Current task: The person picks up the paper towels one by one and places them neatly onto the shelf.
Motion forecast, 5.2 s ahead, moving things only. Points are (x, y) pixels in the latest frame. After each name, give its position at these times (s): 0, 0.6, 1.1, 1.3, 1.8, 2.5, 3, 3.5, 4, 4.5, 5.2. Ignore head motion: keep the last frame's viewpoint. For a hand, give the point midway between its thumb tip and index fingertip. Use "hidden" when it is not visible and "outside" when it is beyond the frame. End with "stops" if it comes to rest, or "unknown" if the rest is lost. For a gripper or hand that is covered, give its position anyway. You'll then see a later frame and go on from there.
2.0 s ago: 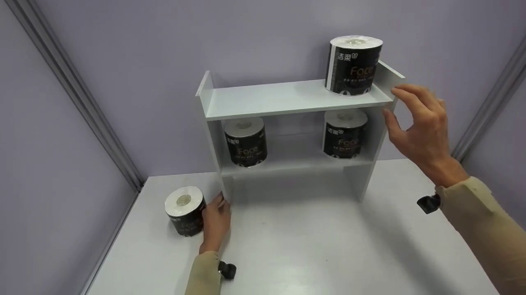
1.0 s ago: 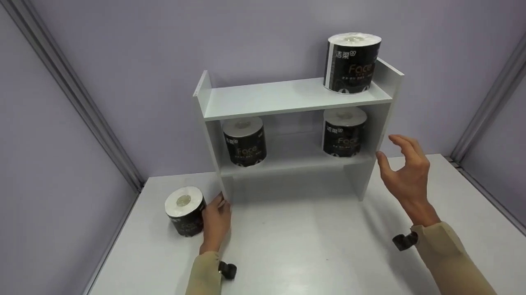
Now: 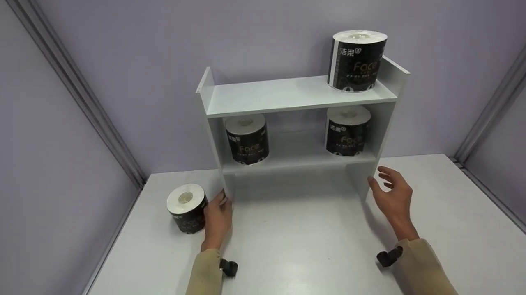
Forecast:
left hand: (231, 192) (232, 191) (234, 194) (233, 195) (228, 199) (207, 201) (195, 203) stops

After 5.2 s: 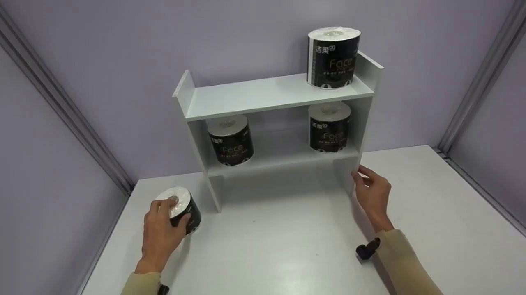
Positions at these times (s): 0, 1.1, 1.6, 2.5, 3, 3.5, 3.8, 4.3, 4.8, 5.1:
black-wrapped paper roll: (178, 211) (175, 207) (174, 206) (180, 206) (183, 207) (188, 205) (192, 204) (198, 204) (203, 203) (207, 202)
left hand: (185, 207) (183, 202) (182, 202) (188, 203) (192, 203) (196, 202) (200, 202) (205, 202) (211, 201) (215, 200)

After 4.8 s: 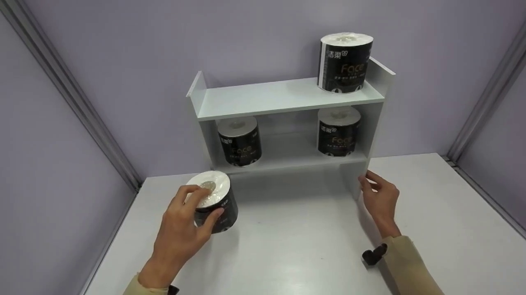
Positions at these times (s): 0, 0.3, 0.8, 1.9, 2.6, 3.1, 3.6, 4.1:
black-wrapped paper roll: (211, 202) (216, 201) (222, 197) (229, 187) (231, 183) (231, 177) (234, 172) (231, 167)
left hand: (219, 200) (223, 199) (230, 196) (238, 185) (239, 181) (239, 175) (241, 169) (238, 164)

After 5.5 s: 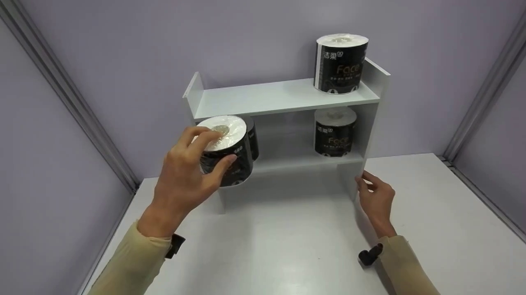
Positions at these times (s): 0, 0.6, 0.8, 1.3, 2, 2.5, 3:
black-wrapped paper roll: (224, 152) (220, 148) (220, 145) (217, 140) (220, 135) (218, 131) (218, 125)
left hand: (231, 147) (228, 142) (226, 139) (222, 132) (226, 126) (223, 122) (222, 114)

